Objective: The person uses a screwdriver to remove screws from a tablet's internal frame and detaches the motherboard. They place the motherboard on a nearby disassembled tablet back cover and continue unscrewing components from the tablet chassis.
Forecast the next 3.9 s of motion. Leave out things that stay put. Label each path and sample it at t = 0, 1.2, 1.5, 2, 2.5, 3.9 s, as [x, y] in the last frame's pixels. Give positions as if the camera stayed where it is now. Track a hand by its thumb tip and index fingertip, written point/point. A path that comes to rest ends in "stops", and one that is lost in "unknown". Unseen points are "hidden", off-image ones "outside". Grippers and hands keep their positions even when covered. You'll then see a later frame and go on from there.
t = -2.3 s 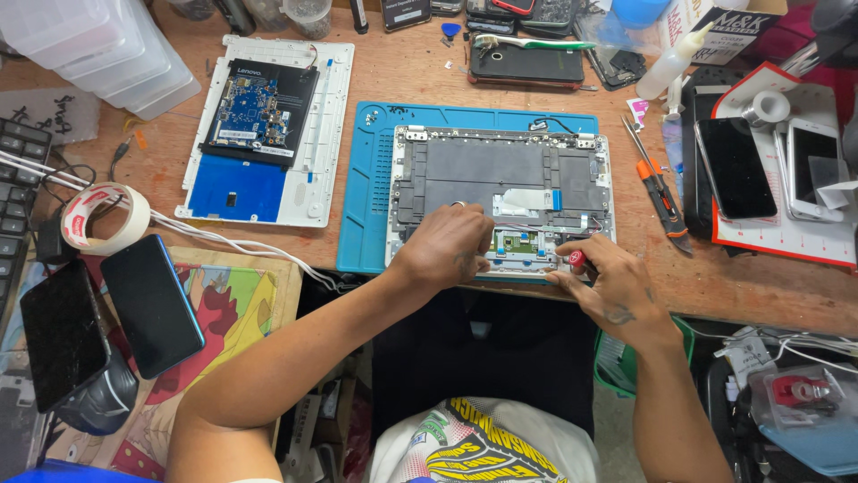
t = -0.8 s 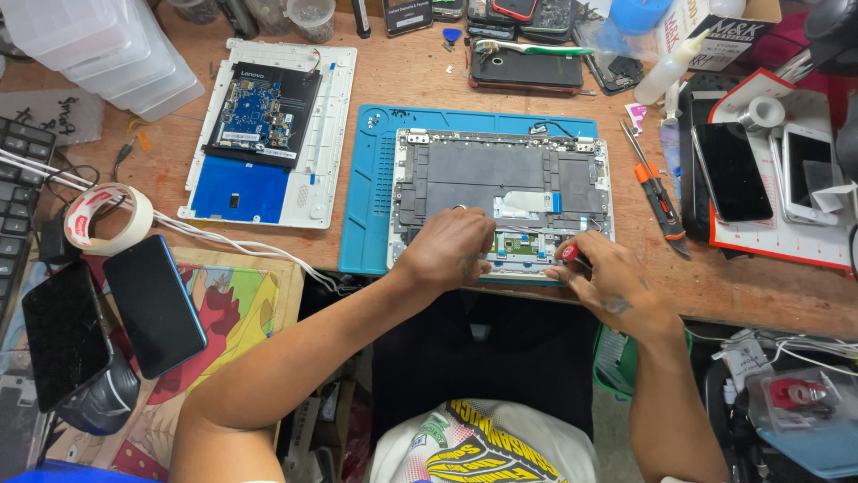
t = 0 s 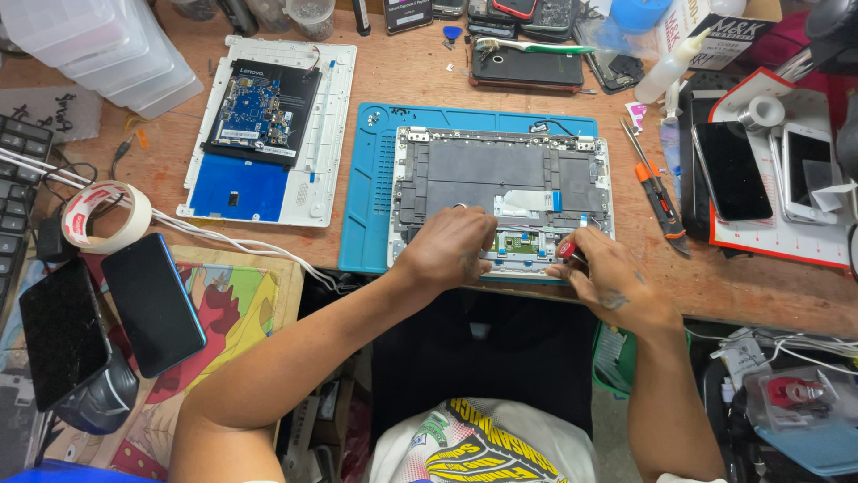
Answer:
red-capped precision screwdriver: [567, 251] [566, 259] [556, 256] [552, 253] [571, 241] [539, 232]
left hand: [489, 273]/[480, 251] [490, 269]/[484, 250] [494, 264]/[490, 249] [498, 262]/[497, 251] [500, 256]/[493, 253] [493, 240]/[494, 233]
right hand: [565, 271]/[570, 257] [548, 271]/[558, 257] [547, 265]/[548, 254] [559, 267]/[553, 256] [553, 250]/[562, 241] [552, 252]/[536, 233]

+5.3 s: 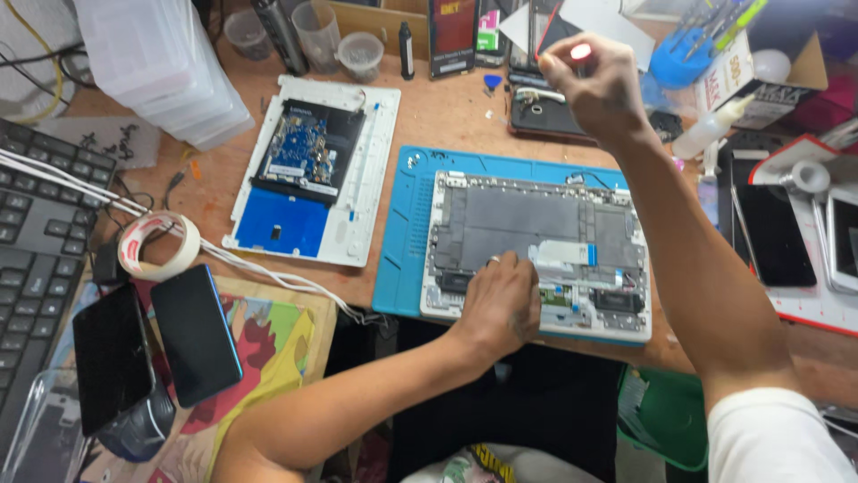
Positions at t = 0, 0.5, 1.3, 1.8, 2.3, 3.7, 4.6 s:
red-capped precision screwdriver: [581, 55] outside outside outside [612, 163] [547, 282] [544, 272]
left hand: [533, 291]/[527, 283] [532, 279]/[526, 275] [533, 284]/[525, 279] [528, 286]/[523, 282] [527, 284]/[525, 277] [512, 279]/[518, 262] [509, 274]/[514, 263]
right hand: [546, 60]/[549, 57] outside outside outside [583, 163]/[585, 146] [551, 294]/[528, 279] [550, 288]/[537, 282]

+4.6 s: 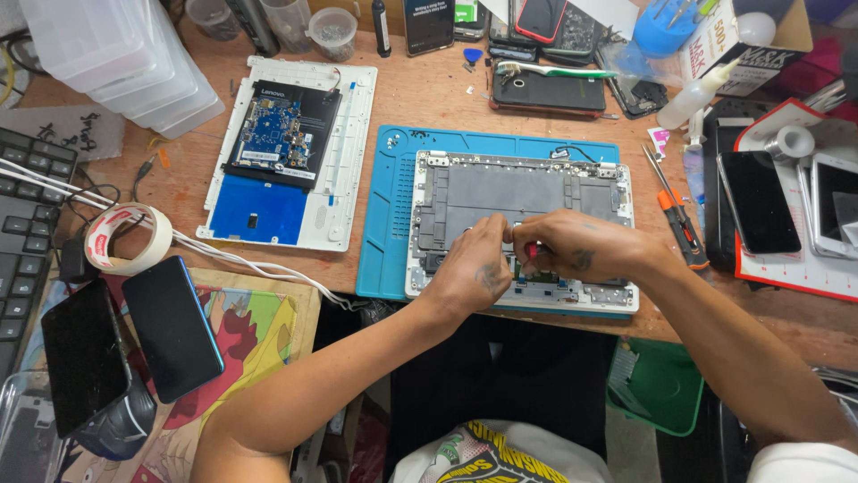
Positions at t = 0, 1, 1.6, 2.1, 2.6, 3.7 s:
red-capped precision screwdriver: [532, 251] [539, 245] [566, 259] [558, 309] [620, 282] [575, 268]
left hand: [496, 254]/[502, 242] [521, 266]/[512, 259] [521, 267]/[511, 268] [523, 267]/[514, 267] [530, 266]/[514, 270] [530, 261]/[517, 262]
right hand: [538, 267]/[525, 260] [533, 268]/[527, 256] [547, 270]/[547, 258] [556, 312]/[520, 284] [585, 278]/[580, 259] [558, 269]/[547, 252]

